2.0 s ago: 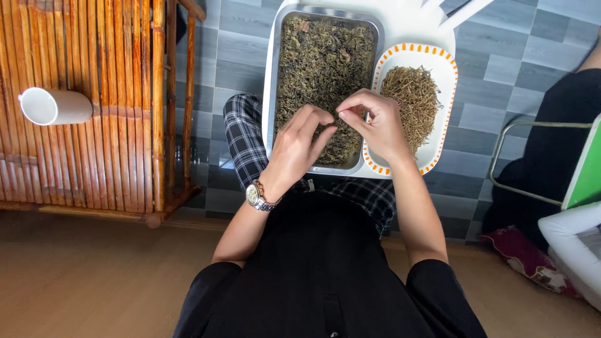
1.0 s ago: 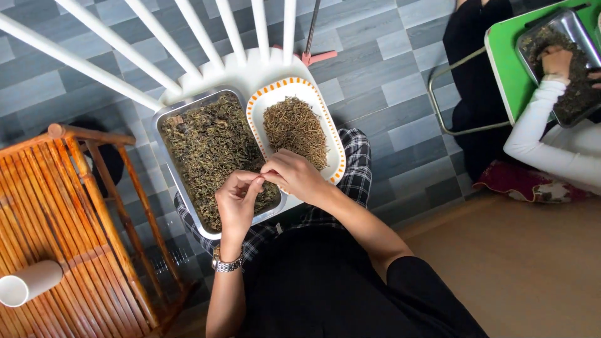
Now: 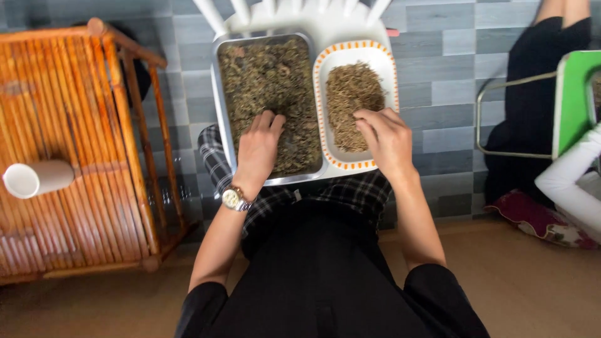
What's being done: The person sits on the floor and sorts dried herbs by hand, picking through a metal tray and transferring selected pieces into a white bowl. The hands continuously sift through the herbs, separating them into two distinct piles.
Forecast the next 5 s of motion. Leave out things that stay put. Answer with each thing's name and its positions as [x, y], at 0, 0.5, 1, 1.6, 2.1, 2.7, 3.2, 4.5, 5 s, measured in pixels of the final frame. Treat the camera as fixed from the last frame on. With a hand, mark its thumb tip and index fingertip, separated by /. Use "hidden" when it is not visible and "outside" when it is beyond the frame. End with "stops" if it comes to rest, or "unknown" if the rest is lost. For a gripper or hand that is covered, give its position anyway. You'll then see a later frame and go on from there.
left hand: [281, 130]/[280, 124] [269, 130]/[261, 128] [268, 143]/[263, 136] [262, 149]/[259, 137] [263, 149]/[259, 141] [258, 149]/[257, 143] [256, 143]/[259, 144] [268, 143]/[268, 144] [274, 150]/[277, 151]
right hand: [357, 122]/[354, 115] [303, 122]/[305, 117] [299, 119]/[302, 117] [294, 144]/[297, 145] [295, 144]/[298, 145] [297, 141]/[300, 143] [303, 141]/[302, 146] [340, 131]/[343, 132] [285, 149]/[291, 147]

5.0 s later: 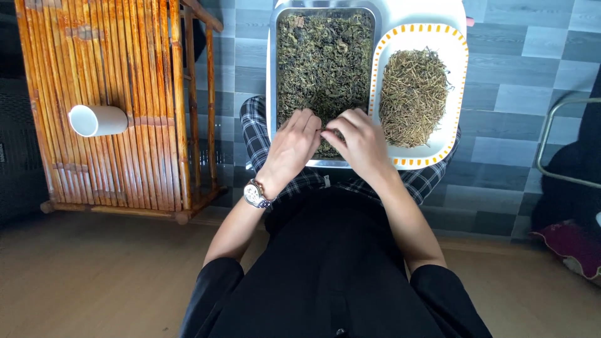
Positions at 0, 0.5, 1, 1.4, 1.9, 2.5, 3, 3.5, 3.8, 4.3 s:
dried herb stem: [321, 131] [365, 124] hidden hidden hidden hidden hidden hidden hidden hidden
dried herb stem: hidden hidden hidden hidden hidden hidden hidden [326, 127] [333, 128] [348, 133]
left hand: [314, 129]/[316, 131] [311, 129]/[310, 131] [310, 112]/[312, 107] [308, 113]/[309, 106] [307, 113]/[308, 109] [306, 111]/[310, 114] [325, 130]/[324, 128] [328, 131]/[326, 126] [330, 134]/[329, 127] [345, 138]/[344, 133]
right hand: [326, 129]/[332, 129] [370, 124]/[368, 125] [405, 123]/[408, 126] [402, 123]/[405, 126] [399, 124]/[402, 127] [396, 125]/[399, 127] [330, 127]/[333, 127] [327, 128]/[334, 128] [335, 129]/[337, 131] [351, 132]/[357, 141]

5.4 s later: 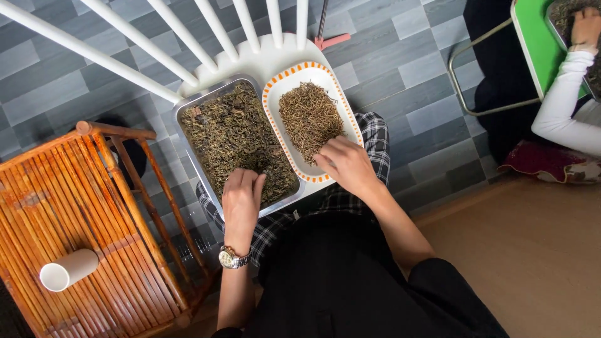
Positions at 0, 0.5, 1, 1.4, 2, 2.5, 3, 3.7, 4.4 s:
left hand: [265, 175]/[257, 181] [267, 169]/[264, 149] [254, 161]/[254, 154] [252, 167]/[248, 168] [231, 140]/[234, 140] [228, 149]/[232, 140] [230, 152]/[235, 151] [259, 190]/[257, 191] [248, 177]/[226, 162]
right hand: [317, 153]/[324, 161] [323, 153]/[329, 157] [322, 155]/[326, 158] [320, 157]/[325, 160] [318, 159]/[323, 162] [318, 160]/[324, 162] [312, 162]/[314, 163] [262, 186]/[267, 187] [317, 148]/[316, 144]

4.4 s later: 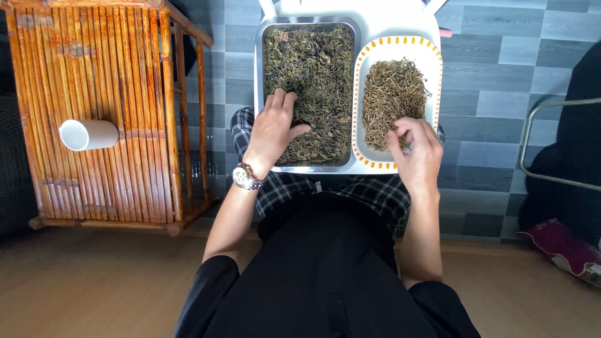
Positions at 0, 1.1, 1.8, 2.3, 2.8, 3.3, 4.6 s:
left hand: [308, 126]/[294, 101] [305, 102]/[307, 101] [344, 143]/[344, 142] [325, 136]/[321, 103] [305, 122]/[310, 110] [305, 137]/[301, 125] [306, 151]/[302, 143]
right hand: [393, 131]/[396, 126] [376, 133]/[378, 131] [353, 144]/[356, 147] [387, 136]/[383, 137] [383, 135]/[387, 135] [328, 125]/[327, 112] [320, 105]/[322, 107]

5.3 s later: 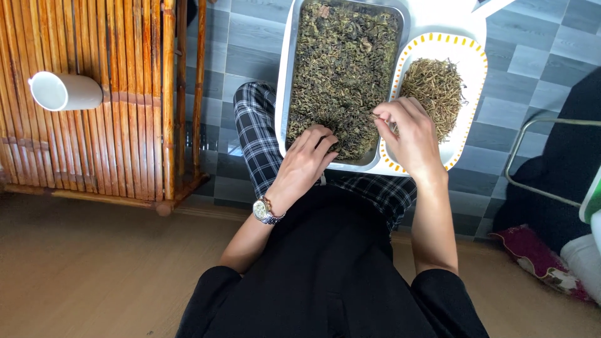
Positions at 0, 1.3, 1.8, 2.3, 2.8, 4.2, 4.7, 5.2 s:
left hand: [336, 152]/[335, 143] [341, 150]/[340, 140] [341, 151]/[340, 140] [362, 141]/[377, 110] [351, 118]/[356, 110] [367, 127]/[367, 124] [364, 126]/[362, 123] [365, 134]/[365, 132]
right hand: [379, 120]/[377, 113] [427, 136]/[420, 131] [423, 137]/[420, 133] [419, 140]/[417, 137] [417, 140]/[416, 138] [414, 144]/[415, 138] [419, 144]/[417, 142] [397, 141]/[399, 143]

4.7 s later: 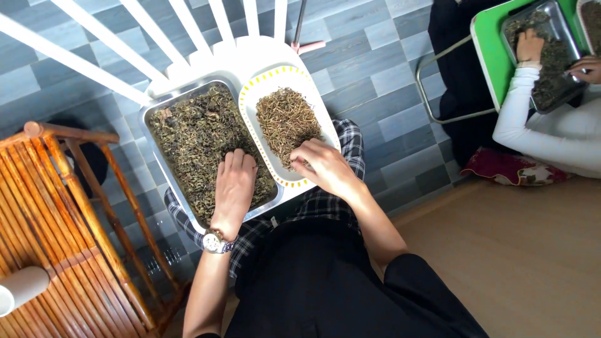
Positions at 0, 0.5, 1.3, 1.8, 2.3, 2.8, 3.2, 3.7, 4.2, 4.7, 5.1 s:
left hand: [256, 172]/[251, 171] [254, 180]/[253, 178] [251, 191]/[249, 196] [234, 179]/[212, 159] [222, 164]/[221, 165] [236, 167]/[226, 155] [234, 166]/[229, 160] [234, 167]/[230, 163] [233, 169]/[232, 166] [219, 162]/[215, 169] [148, 175]/[151, 174]
right hand: [294, 163]/[293, 162] [270, 173]/[273, 174] [263, 182]/[263, 183] [302, 156]/[300, 153] [298, 160]/[297, 158] [294, 177]/[286, 167] [363, 296]/[256, 335] [364, 297]/outside [353, 296]/outside [329, 253]/[282, 228] [355, 97]/[348, 100]

